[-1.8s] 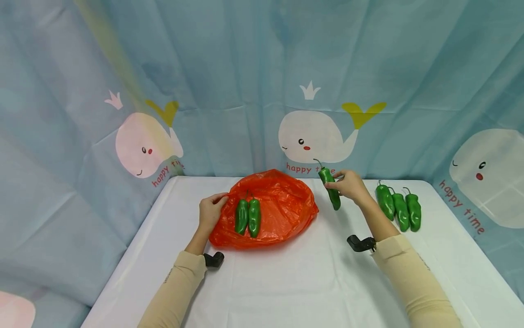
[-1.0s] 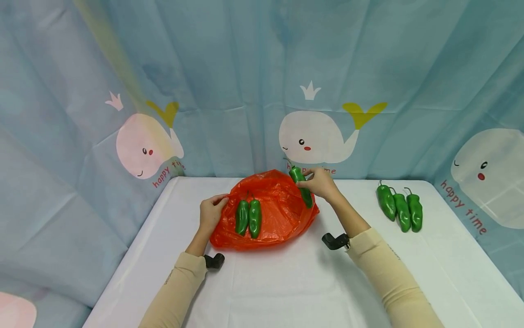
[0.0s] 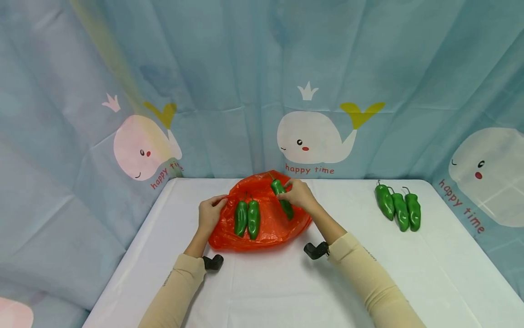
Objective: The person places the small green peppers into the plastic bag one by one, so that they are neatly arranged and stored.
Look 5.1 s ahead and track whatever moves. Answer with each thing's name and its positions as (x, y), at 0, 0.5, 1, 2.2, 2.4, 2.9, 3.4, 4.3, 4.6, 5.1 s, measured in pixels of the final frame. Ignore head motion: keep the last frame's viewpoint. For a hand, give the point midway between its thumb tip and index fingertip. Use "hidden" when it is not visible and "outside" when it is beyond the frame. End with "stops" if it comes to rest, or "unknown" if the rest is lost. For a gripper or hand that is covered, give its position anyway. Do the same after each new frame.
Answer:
green pepper: (283, 200) (278, 207) (273, 212) (264, 218) stops
right hand: (276, 193) (270, 201) (266, 207) (257, 212) (259, 210) (269, 200) (284, 192) (318, 186) (333, 185) (349, 185)

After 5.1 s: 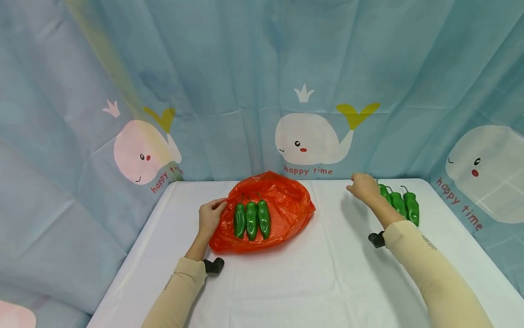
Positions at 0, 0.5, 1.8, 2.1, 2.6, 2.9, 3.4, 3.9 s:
green pepper: (385, 196) hidden hidden hidden (382, 202) (381, 202) (376, 203) (374, 201)
right hand: (348, 185) (364, 187) (378, 189) (376, 191) (375, 191) (375, 192) (371, 197) (369, 196)

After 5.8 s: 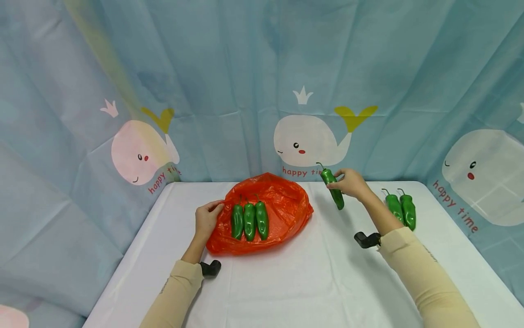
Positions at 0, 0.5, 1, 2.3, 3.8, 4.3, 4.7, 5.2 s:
green pepper: (333, 189) (318, 186) (302, 187) (279, 204) (274, 216) stops
right hand: (328, 182) (311, 179) (295, 181) (271, 198) (270, 196) (290, 185) (307, 184) (329, 188)

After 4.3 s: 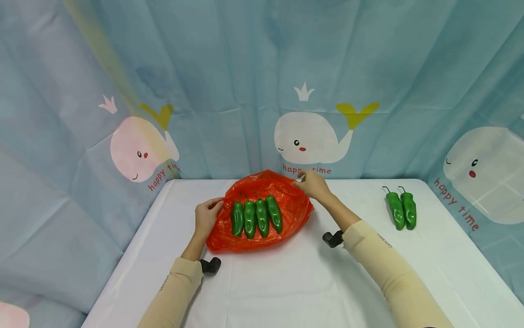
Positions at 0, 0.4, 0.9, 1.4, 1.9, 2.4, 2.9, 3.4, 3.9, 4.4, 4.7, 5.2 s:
green pepper: (396, 210) (396, 210) (396, 210) (396, 210) (396, 210) (396, 210) (396, 210) (394, 211) (392, 211) (384, 210) (376, 203) (366, 194)
right hand: (291, 182) (307, 181) (330, 186) (350, 187) (371, 187) (385, 197) (390, 202) (390, 203) (390, 202) (382, 203) (372, 200) (363, 186)

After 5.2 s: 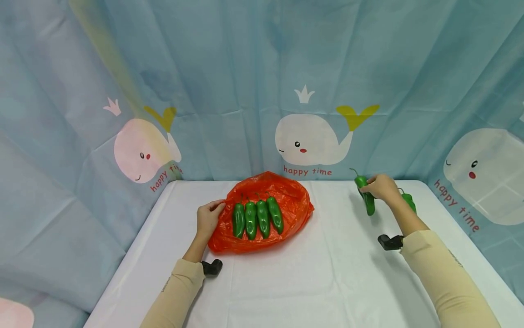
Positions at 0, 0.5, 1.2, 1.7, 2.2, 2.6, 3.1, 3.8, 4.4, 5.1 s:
green pepper: (366, 195) (357, 184) (335, 176) (311, 178) (294, 184) (289, 192) (285, 201) (286, 208) stops
right hand: (363, 187) (354, 176) (331, 169) (305, 171) (287, 177) (281, 185) (277, 194) (278, 205) (279, 195) (302, 183)

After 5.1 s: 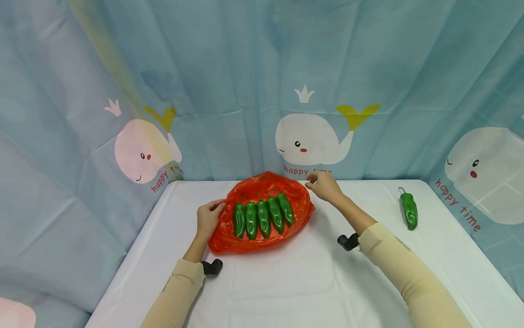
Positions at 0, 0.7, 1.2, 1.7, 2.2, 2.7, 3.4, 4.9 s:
green pepper: (409, 210) (409, 210) (409, 210) (409, 210) (409, 210) (409, 210) (406, 210) (395, 201)
right hand: (302, 183) (344, 176) (364, 177) (377, 181) (392, 188) (409, 203) (413, 210) (400, 203)

